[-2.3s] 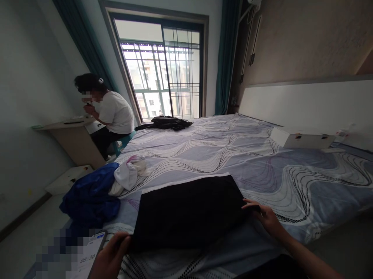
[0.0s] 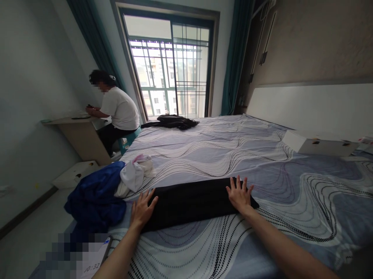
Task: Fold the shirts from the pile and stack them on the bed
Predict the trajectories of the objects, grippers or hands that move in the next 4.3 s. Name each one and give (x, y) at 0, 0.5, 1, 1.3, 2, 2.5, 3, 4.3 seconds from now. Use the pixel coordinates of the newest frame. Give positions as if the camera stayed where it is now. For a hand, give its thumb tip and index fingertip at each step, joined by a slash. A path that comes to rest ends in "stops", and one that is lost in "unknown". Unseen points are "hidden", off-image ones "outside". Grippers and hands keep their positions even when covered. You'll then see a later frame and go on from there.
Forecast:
black shirt with white trim: (195, 201) (200, 201) (208, 198) (219, 193) (225, 196) (214, 222) (201, 238) (198, 241)
left hand: (155, 197)/(154, 189) (147, 197)/(148, 190) (144, 198)/(143, 190) (151, 201)/(151, 193) (190, 193)/(185, 192) (191, 217)/(187, 212) (172, 234)/(162, 225) (176, 221)/(166, 210)
right hand: (227, 189)/(231, 180) (163, 223)/(165, 204) (173, 196)/(172, 189) (222, 183)/(217, 180) (239, 195)/(233, 186) (233, 227)/(226, 214) (228, 227)/(227, 210) (208, 209)/(221, 195)

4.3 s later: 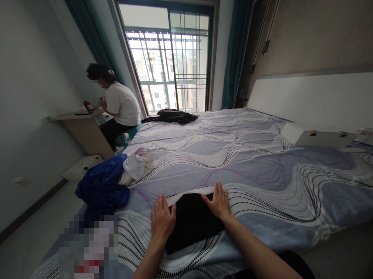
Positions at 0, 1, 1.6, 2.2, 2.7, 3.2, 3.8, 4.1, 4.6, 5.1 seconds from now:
black shirt with white trim: (193, 220) (188, 216) (195, 208) (236, 179) (255, 187) (255, 186) (252, 185) (250, 180) (258, 189) (258, 189)
left hand: (174, 204)/(165, 195) (170, 209)/(172, 204) (178, 208)/(175, 201) (221, 158)/(219, 153) (246, 187)/(241, 174) (251, 196)/(244, 181) (253, 200)/(246, 180) (251, 202)/(245, 183) (217, 239)/(219, 220) (181, 197)/(181, 183)
right hand: (203, 194)/(216, 182) (203, 209)/(204, 204) (211, 206)/(210, 198) (251, 188)/(252, 186) (276, 195)/(291, 191) (231, 170)/(234, 163) (264, 182)/(266, 175) (254, 194)/(254, 183) (226, 234)/(223, 214) (183, 193)/(182, 182)

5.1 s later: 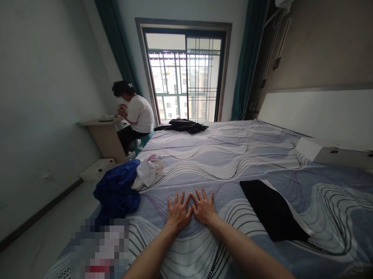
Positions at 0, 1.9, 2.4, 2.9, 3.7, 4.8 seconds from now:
white T-shirt with pink lettering: (147, 170) (207, 186) (210, 192) (210, 193) (205, 228) (223, 238)
cream garment: (159, 166) (151, 179) (150, 179) stops
left hand: (190, 208)/(191, 194) (164, 186)/(158, 184) unknown
right hand: (192, 205)/(192, 193) (234, 195)/(230, 192) (244, 201)/(238, 199) (239, 199)/(235, 197) (243, 205)/(243, 198) (235, 188)/(234, 188)

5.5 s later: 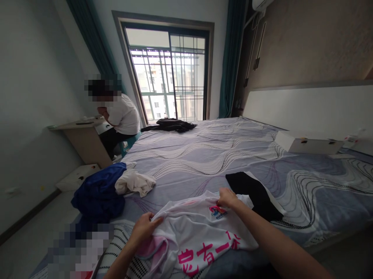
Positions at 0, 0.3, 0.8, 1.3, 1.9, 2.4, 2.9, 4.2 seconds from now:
white T-shirt with pink lettering: (198, 235) (199, 233) (199, 232) (199, 238) (203, 223) (200, 209) (192, 202) (190, 194)
left hand: (163, 217)/(156, 218) (159, 214)/(155, 216) (157, 216)/(157, 216) (150, 229)/(152, 230) (165, 182)/(164, 185) (166, 168)/(164, 171) (171, 163)/(164, 159) (143, 227)/(144, 228)
right hand: (220, 204)/(219, 196) (221, 197)/(218, 197) (221, 190)/(220, 192) (224, 200)/(223, 203) (215, 177)/(218, 177) (208, 162)/(213, 163) (196, 164)/(199, 158) (232, 201)/(233, 206)

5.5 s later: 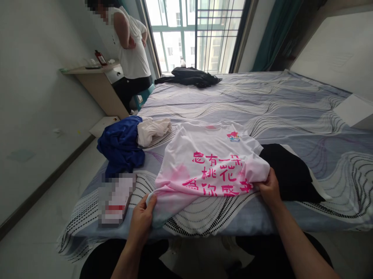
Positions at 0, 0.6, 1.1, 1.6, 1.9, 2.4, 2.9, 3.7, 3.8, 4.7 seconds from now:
black shirt with white trim: (291, 173) (291, 173) (291, 173) (282, 172) (282, 172) (308, 166) (314, 166) stops
white T-shirt with pink lettering: (211, 166) (220, 194) (212, 184) (212, 176) (211, 171) (212, 170) (210, 170) (207, 168) stops
left hand: (160, 196)/(160, 197) (145, 234)/(137, 235) (207, 166)/(207, 156) (200, 148)/(198, 140) (199, 148)/(197, 139) (199, 148)/(198, 139) (200, 150)/(203, 142) (177, 132)/(175, 132) (183, 131)/(180, 133) (197, 128)/(197, 127)
right hand: (255, 181)/(260, 167) (288, 207)/(293, 203) (212, 170)/(213, 158) (284, 155)/(299, 162) (286, 154)/(292, 157) (312, 147)/(326, 145) (210, 156)/(209, 145) (224, 136)/(227, 130) (224, 136)/(227, 130) (224, 132)/(228, 127)

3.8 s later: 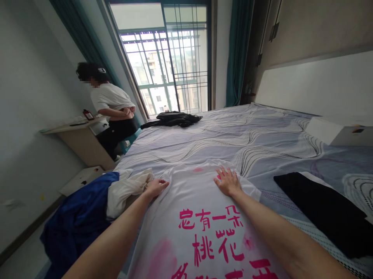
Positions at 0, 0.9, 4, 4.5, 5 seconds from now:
white T-shirt with pink lettering: (204, 231) (204, 227) (217, 232) stops
left hand: (168, 182)/(165, 185) (183, 174)/(184, 172) (187, 215)/(186, 199) (188, 216)/(187, 200) unknown
right hand: (215, 179)/(217, 169) (215, 174)/(217, 166) (256, 187)/(262, 193) unknown

